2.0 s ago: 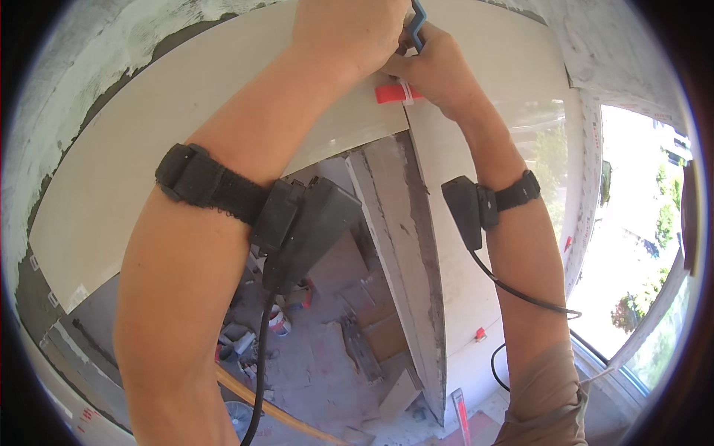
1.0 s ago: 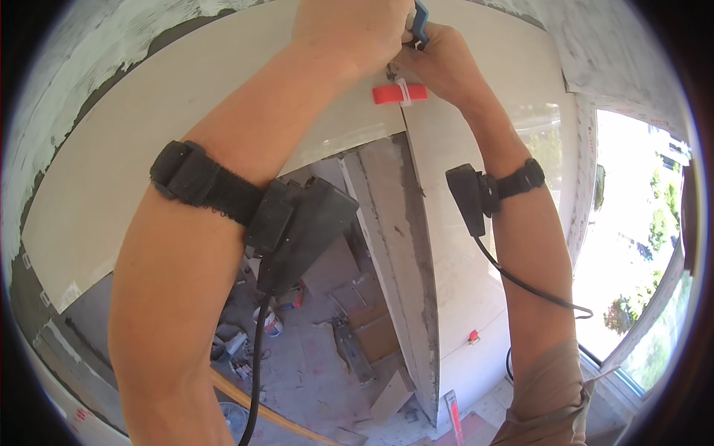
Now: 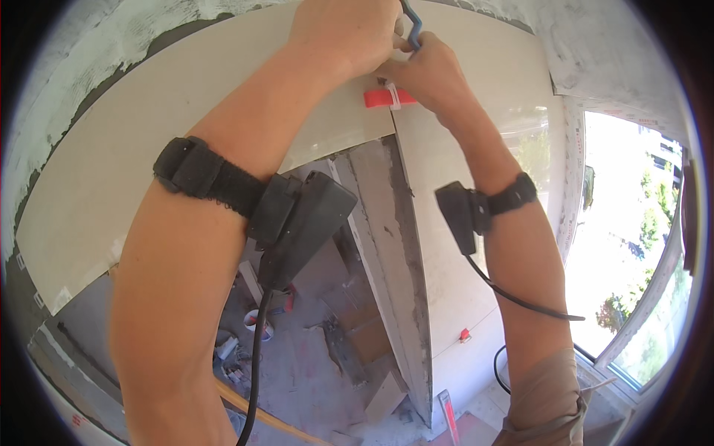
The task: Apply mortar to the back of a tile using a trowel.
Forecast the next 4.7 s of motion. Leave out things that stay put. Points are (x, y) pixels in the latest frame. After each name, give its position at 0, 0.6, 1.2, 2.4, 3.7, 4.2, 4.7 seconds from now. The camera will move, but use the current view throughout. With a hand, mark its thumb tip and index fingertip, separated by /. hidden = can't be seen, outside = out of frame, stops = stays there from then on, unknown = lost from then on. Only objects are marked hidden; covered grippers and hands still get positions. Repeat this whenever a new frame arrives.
blue hook wrench: (414, 25) (416, 49) (396, 60) hidden (385, 70) (470, 96) (381, 262)
left hand: (391, 28)/(383, 33) (338, 25)/(323, 19) (396, 38)/(380, 34) (393, 34)/(381, 35) (298, 31)/(292, 22) (286, 83)/(287, 44) (311, 37)/(325, 8)
right hand: (384, 48)/(405, 61) (442, 49)/(442, 72) (411, 56)/(417, 78) (395, 84)/(388, 92) (398, 73)/(392, 90) (462, 104)/(453, 124) (395, 260)/(398, 241)

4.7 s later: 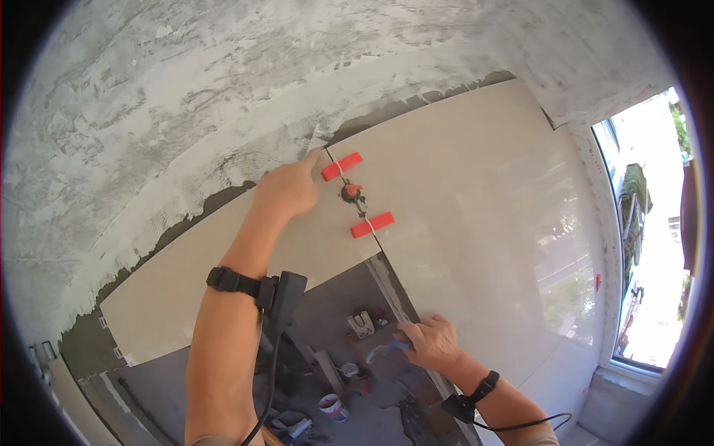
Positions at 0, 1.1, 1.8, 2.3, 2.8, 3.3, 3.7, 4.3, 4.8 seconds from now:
blue hook wrench: (393, 346) (404, 346) (452, 319) (441, 324) (437, 299) (419, 265) (447, 247) (424, 230) (399, 205)
black tile leveler with red handle: hidden (286, 195) (353, 263) (407, 313) (404, 295) (395, 282) (395, 252) (391, 243) (389, 237)
left hand: (303, 185)/(311, 152) (310, 170)/(319, 146) (372, 332)/(374, 308) (415, 308)/(409, 293) (407, 299)/(417, 304) (396, 292)/(402, 298) (401, 253)/(420, 256) (399, 239)/(412, 236) (393, 233)/(403, 232)
right hand: (407, 342)/(404, 328) (421, 328)/(416, 322) (434, 313)/(435, 311) (425, 327)/(426, 316) (417, 305)/(425, 292) (399, 275)/(404, 259) (426, 252)/(430, 253) (413, 231)/(420, 229) (390, 209)/(407, 212)

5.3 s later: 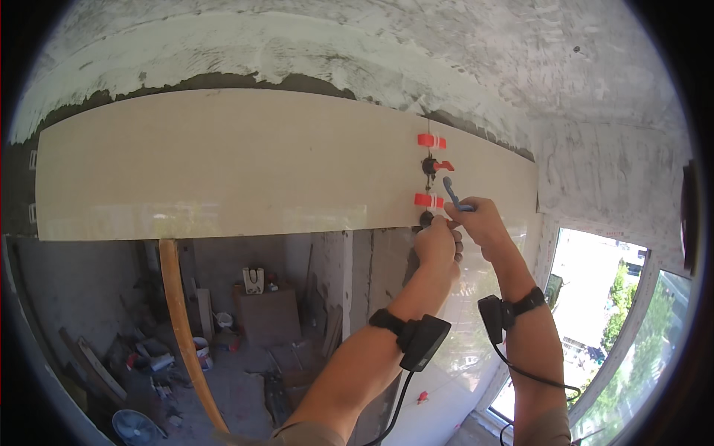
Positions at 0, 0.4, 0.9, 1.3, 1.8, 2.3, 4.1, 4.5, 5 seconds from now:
blue hook wrench: (454, 198) (434, 199) (441, 193) (441, 200) (428, 212) (436, 190) (428, 195) (436, 193) (457, 183)
right hand: (447, 204)/(452, 214) (431, 216)/(446, 226) (438, 213)/(444, 226) (439, 214)/(454, 219) (435, 220)/(456, 219) (435, 205)/(441, 219) (432, 211)/(441, 220) (435, 208)/(442, 220) (444, 203)/(456, 219)

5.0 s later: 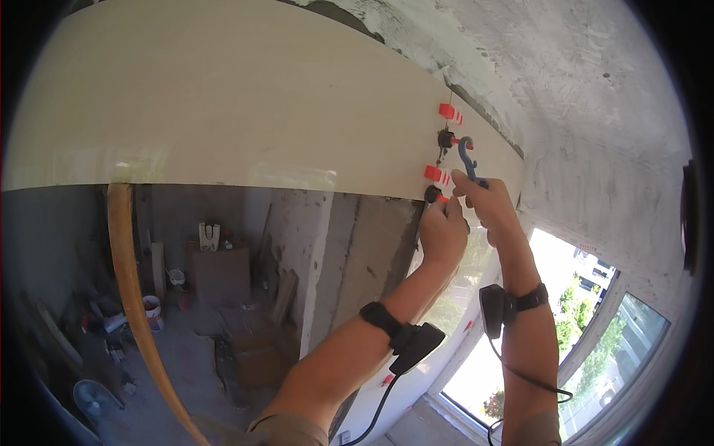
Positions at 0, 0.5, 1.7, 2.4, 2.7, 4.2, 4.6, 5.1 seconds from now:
blue hook wrench: (470, 165) (456, 191) (456, 174) (453, 170) (456, 174) (438, 216) (429, 210) (427, 207)
left hand: (452, 196)/(459, 215) (451, 202)/(454, 217) (426, 196)/(439, 200) (429, 186)/(442, 187) (430, 184)/(440, 188) (412, 195)/(400, 198) (413, 204)/(398, 206) (411, 207)/(393, 208)
right hand: (454, 182)/(460, 201) (457, 199)/(452, 213) (456, 197)/(452, 211) (453, 193)/(449, 208) (454, 195)/(450, 210) (443, 231)/(428, 240) (438, 223)/(422, 233) (435, 220)/(418, 233)

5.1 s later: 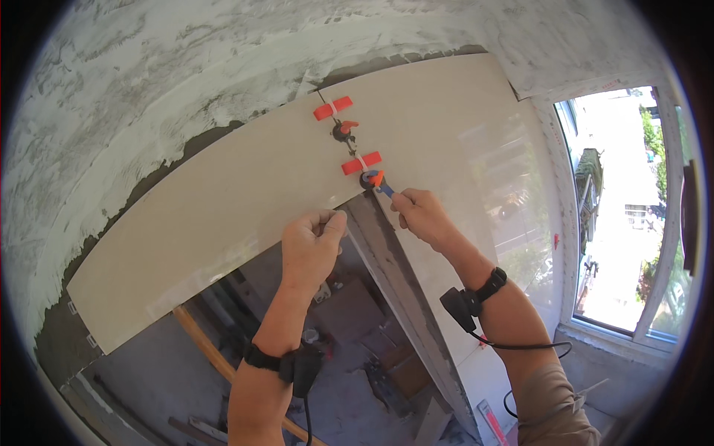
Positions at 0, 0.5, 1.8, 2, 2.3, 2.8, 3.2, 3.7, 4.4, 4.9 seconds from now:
blue hook wrench: (385, 187) (412, 177) (370, 165) (375, 161) (382, 154) (402, 185) (390, 192) (386, 189) (380, 192) (387, 191)
left hand: (342, 212)/(339, 217) (345, 219)/(339, 216) (374, 183)/(369, 186) (376, 181)/(372, 185) (373, 180)/(371, 182) (338, 197)/(332, 189) (341, 210)/(337, 203) (348, 210)/(343, 202) (346, 188)/(348, 178) (361, 163)/(364, 162)
right hand: (396, 193)/(396, 211) (412, 193)/(412, 199) (383, 176)/(391, 189) (384, 175)/(393, 190) (380, 173)/(387, 191) (409, 196)/(406, 211) (401, 198)/(397, 215) (396, 197)/(397, 215) (389, 199)/(390, 218) (397, 196)/(398, 215)

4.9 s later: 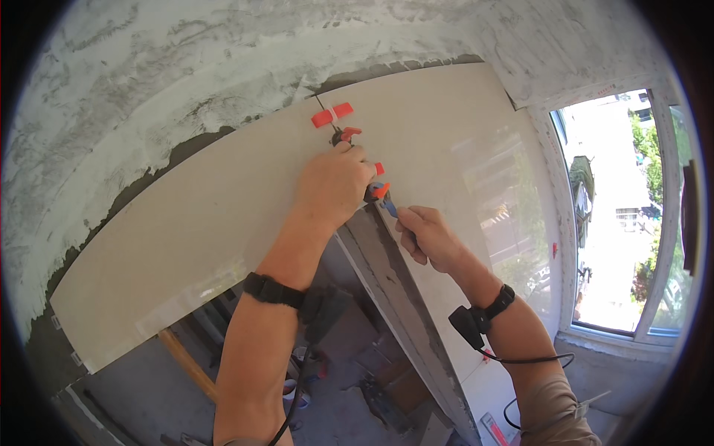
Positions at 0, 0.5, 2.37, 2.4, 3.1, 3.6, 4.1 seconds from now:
blue hook wrench: (388, 204) (384, 202) (389, 197) (389, 197) (385, 202) (386, 200) (414, 187)
left hand: (361, 175)/(363, 173) (369, 168)/(362, 171) (363, 162)/(358, 165) (360, 162)/(359, 165) (369, 164)/(357, 169) (375, 189)/(368, 188) (350, 206)/(340, 207)
right hand: (399, 209)/(400, 230) (393, 209)/(395, 230) (398, 199)/(405, 223) (398, 199)/(404, 224) (397, 208)/(397, 229) (400, 203)/(405, 222) (416, 205)/(411, 220)

